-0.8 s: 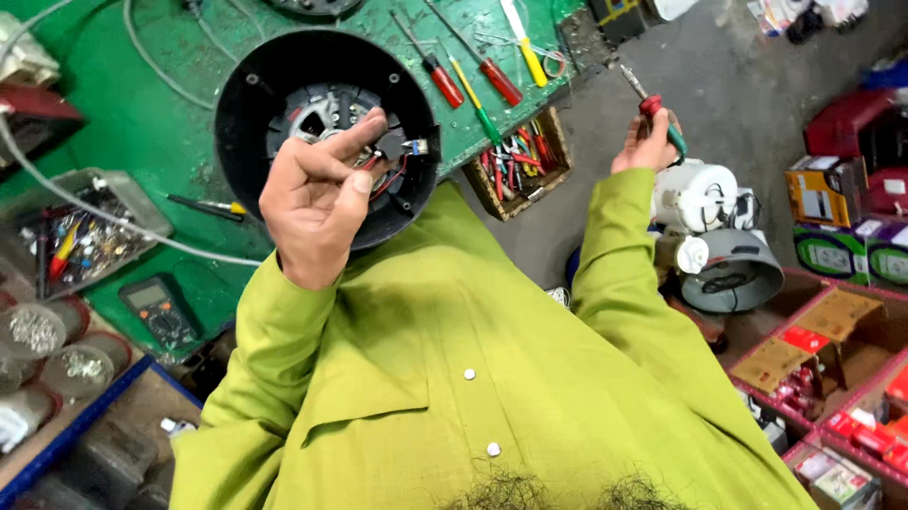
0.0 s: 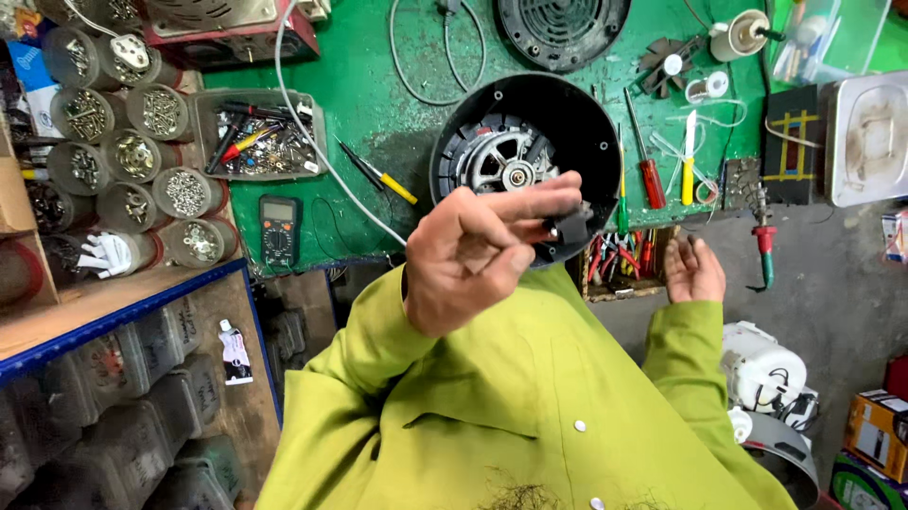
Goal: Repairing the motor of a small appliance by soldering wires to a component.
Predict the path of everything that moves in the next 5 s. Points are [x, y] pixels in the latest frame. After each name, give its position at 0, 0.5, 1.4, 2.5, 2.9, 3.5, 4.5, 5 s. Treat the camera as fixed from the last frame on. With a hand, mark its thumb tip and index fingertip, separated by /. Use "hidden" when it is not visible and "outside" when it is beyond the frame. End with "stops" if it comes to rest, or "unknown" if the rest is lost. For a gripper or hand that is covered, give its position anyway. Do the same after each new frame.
black rectangular capacitor: [570, 229] [536, 255] [534, 303] [545, 268] [554, 287] [564, 298] [555, 274] [541, 264]
left hand: [526, 248]/[509, 247] [489, 277]/[460, 277] [477, 324]/[457, 319] [494, 306]/[480, 295] [512, 314]/[510, 304] [517, 324]/[521, 321] [516, 298]/[511, 295] [503, 283]/[495, 275]
right hand: [697, 239]/[693, 242] [702, 239]/[704, 237] [552, 342]/[568, 236] [538, 306]/[614, 233] [544, 327]/[619, 246] [554, 333]/[626, 253] [541, 302]/[620, 263] [524, 292]/[602, 252]

